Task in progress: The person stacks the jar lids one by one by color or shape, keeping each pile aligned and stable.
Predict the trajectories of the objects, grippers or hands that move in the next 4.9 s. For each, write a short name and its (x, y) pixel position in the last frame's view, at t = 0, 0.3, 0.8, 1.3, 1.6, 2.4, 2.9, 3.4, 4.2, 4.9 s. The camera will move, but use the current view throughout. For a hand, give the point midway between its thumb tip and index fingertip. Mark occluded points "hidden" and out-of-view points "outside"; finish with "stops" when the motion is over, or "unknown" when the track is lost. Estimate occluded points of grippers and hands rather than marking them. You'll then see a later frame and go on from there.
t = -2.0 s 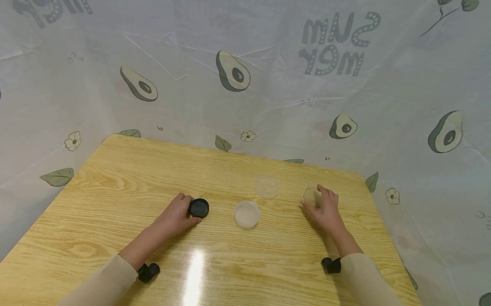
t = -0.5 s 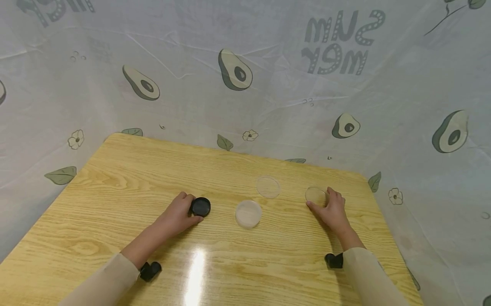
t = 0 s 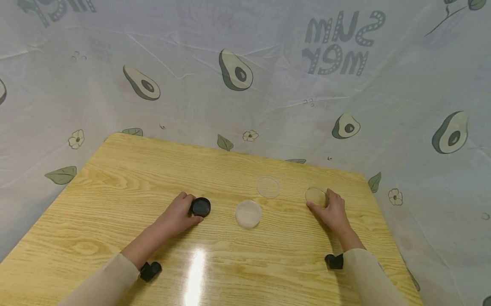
clear round lid: (316, 197) (316, 197) (309, 203) (298, 216) (295, 219) (295, 222) stops
right hand: (322, 195) (322, 196) (314, 201) (303, 212) (300, 218) (300, 221) (300, 221) (301, 220) (289, 197) (281, 188)

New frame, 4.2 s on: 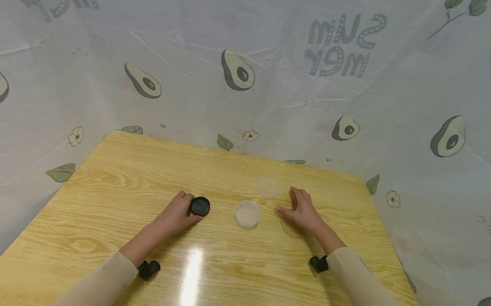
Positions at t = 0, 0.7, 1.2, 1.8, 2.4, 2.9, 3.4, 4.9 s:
translucent round lid: (268, 188) (268, 188) (268, 188) (267, 187) (267, 187) (272, 189) (279, 196) (297, 221)
right hand: (289, 197) (281, 188) (275, 187) (274, 186) (274, 187) (279, 189) (286, 196) (305, 220)

